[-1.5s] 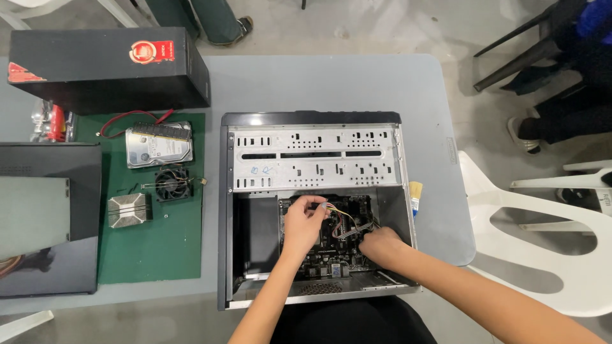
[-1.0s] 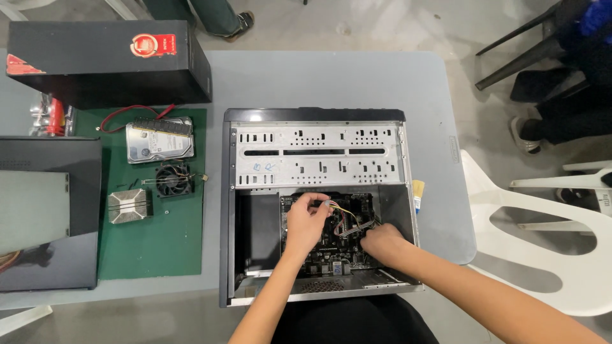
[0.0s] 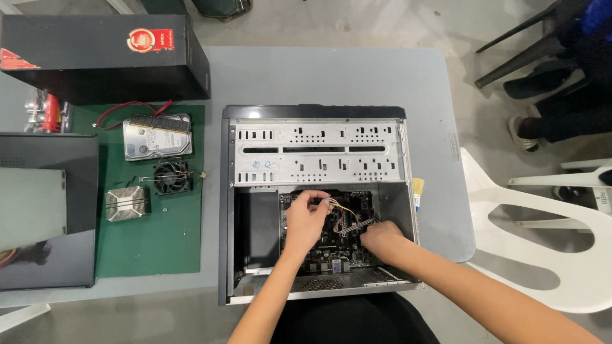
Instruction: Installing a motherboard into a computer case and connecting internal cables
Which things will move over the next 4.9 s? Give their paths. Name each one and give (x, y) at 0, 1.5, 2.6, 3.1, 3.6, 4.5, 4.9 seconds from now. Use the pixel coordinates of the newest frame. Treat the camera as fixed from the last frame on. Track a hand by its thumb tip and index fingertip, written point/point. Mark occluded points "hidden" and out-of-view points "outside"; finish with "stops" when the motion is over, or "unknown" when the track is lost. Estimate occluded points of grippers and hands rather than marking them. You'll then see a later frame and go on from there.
bundle of multicolored internal cables: (348, 216) (348, 219) (356, 240) (356, 242) (357, 240) (361, 236) (362, 233)
left hand: (326, 200)/(326, 196) (330, 204)/(334, 202) (352, 230)/(354, 236) (348, 230)/(352, 232) (351, 229)/(350, 232) (354, 231)/(355, 234) (349, 231)/(356, 231)
right hand: (376, 243)/(374, 246) (349, 256)/(365, 259) (361, 244)/(357, 239) (365, 241)/(362, 238) (356, 249)/(361, 241) (358, 243)/(368, 241) (367, 233)/(366, 235)

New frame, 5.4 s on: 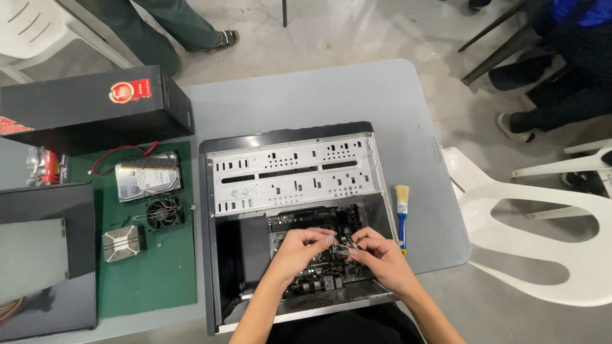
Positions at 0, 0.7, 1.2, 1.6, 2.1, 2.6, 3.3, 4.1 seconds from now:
left hand: (333, 239)/(333, 250) (336, 243)/(339, 247) (336, 244)/(341, 245) (337, 242)/(340, 243) (332, 236)/(335, 239) (332, 234)/(334, 235) (339, 238)/(341, 240) (336, 237)/(341, 232)
right hand: (351, 252)/(348, 259) (352, 248)/(351, 267) (347, 253)/(347, 262) (345, 254)/(365, 262) (345, 252)/(356, 261) (351, 243)/(350, 249) (348, 245)/(346, 255) (343, 245)/(345, 251)

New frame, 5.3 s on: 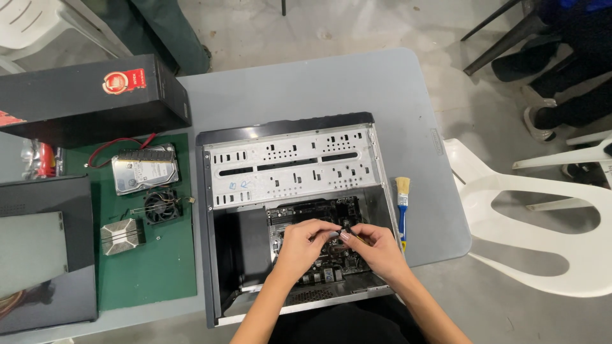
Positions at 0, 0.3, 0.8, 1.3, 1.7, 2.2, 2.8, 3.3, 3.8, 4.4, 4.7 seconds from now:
left hand: (330, 231)/(339, 227) (338, 234)/(339, 227) (327, 225)/(328, 228) (329, 224)/(331, 226) (333, 226)/(334, 224) (329, 226)/(331, 224) (328, 224)/(330, 221) (327, 224)/(328, 220) (330, 227)/(331, 222) stops
right hand: (343, 236)/(341, 241) (341, 237)/(342, 242) (348, 234)/(342, 226) (339, 237)/(338, 229) (340, 250)/(343, 227) (347, 236)/(346, 223) (341, 227)/(339, 222) (338, 229)/(337, 225) (337, 228)/(338, 224) (337, 233)/(337, 230) (339, 234)/(339, 231)

